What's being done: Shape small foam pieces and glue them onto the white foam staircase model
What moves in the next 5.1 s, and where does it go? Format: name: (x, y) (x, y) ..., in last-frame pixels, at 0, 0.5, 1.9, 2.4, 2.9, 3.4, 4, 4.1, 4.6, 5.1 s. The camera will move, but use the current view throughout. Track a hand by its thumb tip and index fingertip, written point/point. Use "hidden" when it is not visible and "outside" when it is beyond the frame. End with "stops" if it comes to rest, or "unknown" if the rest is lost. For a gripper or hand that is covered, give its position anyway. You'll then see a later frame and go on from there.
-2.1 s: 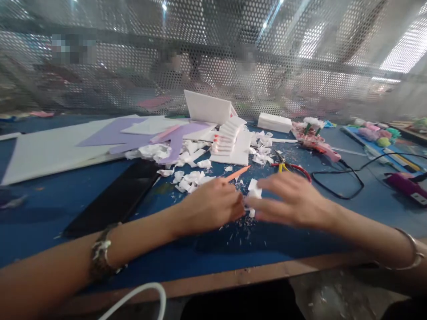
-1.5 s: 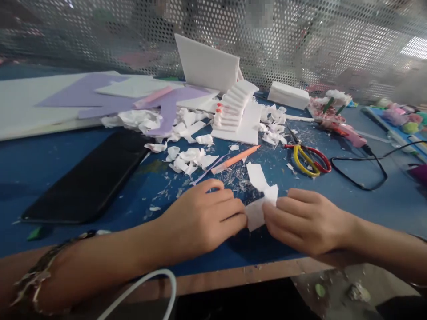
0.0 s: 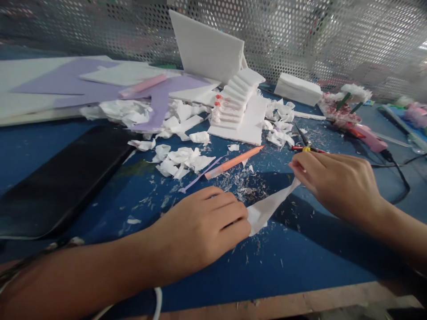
white paper strip: (270, 205) (268, 212) (287, 195) (279, 195) (272, 152) (246, 181) stops
left hand: (243, 223)/(242, 232) (247, 232)/(243, 231) (243, 225)/(243, 219) (251, 167)/(245, 166) (259, 173)/(251, 158) (255, 225)/(249, 231) (246, 222)/(246, 227) (247, 221)/(246, 225) (250, 226)/(249, 224) (251, 224)/(248, 223)
right hand: (299, 167)/(306, 172) (284, 214)/(295, 217) (255, 225)/(251, 226) (256, 167)/(255, 160) (275, 165)/(275, 167) (265, 226)/(259, 223) (258, 223)/(260, 226) (258, 223)/(260, 225) (263, 226)/(256, 226) (263, 228)/(258, 227)

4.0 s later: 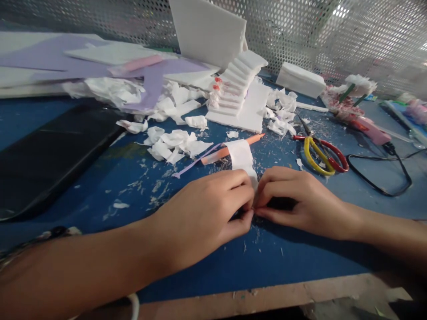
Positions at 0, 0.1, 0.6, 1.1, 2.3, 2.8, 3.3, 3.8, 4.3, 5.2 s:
white paper strip: (244, 163) (243, 163) (244, 164) (244, 164) (245, 165) (245, 164) (244, 164) (253, 153) (288, 177) (288, 198)
left hand: (245, 209)/(244, 215) (245, 208)/(244, 213) (249, 213)/(247, 212) (250, 212)/(247, 211) (250, 207)/(245, 216) (248, 205)/(242, 209) (254, 211)/(244, 210) (266, 187)/(255, 185) (295, 157)/(287, 154) (293, 178)/(285, 183)
right hand: (258, 210)/(259, 214) (257, 211)/(259, 213) (263, 213)/(255, 214) (262, 215)/(258, 215) (262, 212)/(259, 212) (261, 210)/(257, 213) (260, 206)/(257, 207) (272, 184)/(266, 183) (303, 155)/(298, 142) (305, 185)/(293, 179)

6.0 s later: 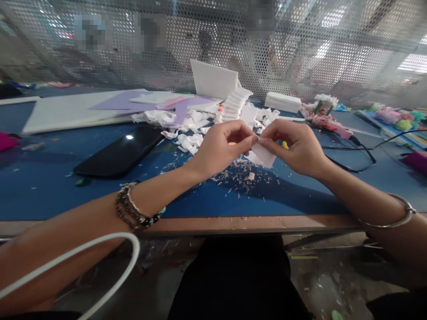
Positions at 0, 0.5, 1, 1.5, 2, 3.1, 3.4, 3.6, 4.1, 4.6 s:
left hand: (257, 139)/(255, 144) (260, 137)/(258, 139) (262, 142)/(259, 139) (260, 139)/(260, 139) (263, 142)/(262, 146) (260, 141)/(257, 143) (260, 144)/(258, 147) (260, 143)/(257, 146) (264, 142)/(260, 139) (258, 134)/(259, 124)
right hand: (262, 142)/(261, 145) (261, 140)/(264, 144) (261, 139)/(270, 139) (262, 143)/(264, 136) (265, 147)/(260, 147) (267, 146)/(257, 146) (269, 147)/(258, 148) (267, 145)/(259, 146) (263, 139)/(263, 136) (267, 134)/(266, 133)

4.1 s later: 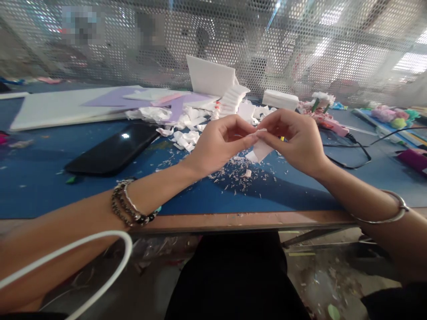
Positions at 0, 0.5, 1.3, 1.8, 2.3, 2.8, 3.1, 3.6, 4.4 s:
white paper strip: (261, 149) (261, 145) (262, 146) (262, 148) (260, 148) (263, 151) (262, 146) (259, 152) (267, 111)
left hand: (259, 139)/(256, 135) (254, 130)/(255, 120) (259, 131)/(261, 130) (259, 132)/(258, 134) (260, 135)/(258, 135) (259, 136)/(261, 130) (252, 129)/(247, 127) (255, 134)/(256, 120) (260, 96)/(257, 96)
right hand: (258, 135)/(259, 132) (262, 130)/(261, 129) (263, 132)/(267, 127) (266, 142)/(260, 138) (261, 140)/(263, 140) (263, 138)/(263, 135) (263, 138)/(263, 136) (256, 140)/(258, 141) (278, 92)/(270, 93)

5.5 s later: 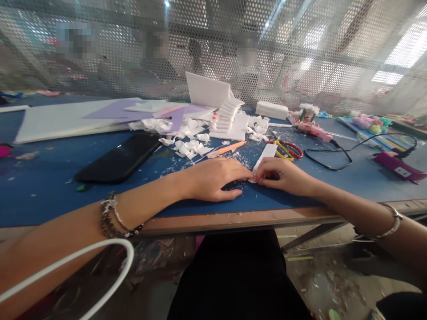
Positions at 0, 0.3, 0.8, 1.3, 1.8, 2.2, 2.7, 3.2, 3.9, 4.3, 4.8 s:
left hand: (240, 192)/(253, 182) (240, 192)/(253, 186) (244, 197)/(257, 183) (247, 199)/(258, 184) (247, 198)/(255, 187) (247, 195)/(254, 188) (247, 195)/(255, 187) (249, 190)/(252, 183) (256, 186)/(254, 187) (257, 183)/(253, 185) (253, 182)/(256, 179)
right hand: (260, 182)/(257, 183) (264, 184)/(259, 185) (259, 178)/(262, 181) (258, 178)/(261, 180) (260, 178)/(261, 180) (262, 171)/(264, 172) (262, 170)/(268, 172) (256, 184)/(257, 182) (264, 188)/(263, 190) (261, 184)/(262, 187) (261, 183)/(262, 184)

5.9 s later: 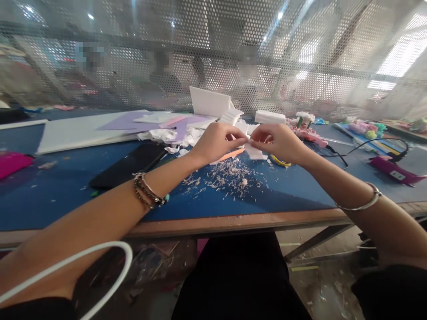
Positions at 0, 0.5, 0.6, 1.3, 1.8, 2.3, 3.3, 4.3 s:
white paper strip: (254, 151) (252, 150) (253, 150) (246, 151) (247, 149) (240, 152) (242, 140) (236, 163)
left hand: (248, 141)/(246, 143) (243, 141)/(241, 142) (245, 142)/(242, 143) (247, 140)/(246, 139) (246, 138)/(246, 138) (244, 137)/(240, 135) (244, 152)/(245, 153) (242, 185)/(236, 182)
right hand: (252, 144)/(253, 144) (244, 140)/(246, 141) (246, 140)/(246, 140) (248, 139)/(246, 138) (251, 135)/(245, 136) (246, 137)/(245, 135) (262, 126)/(263, 129) (244, 183)/(243, 185)

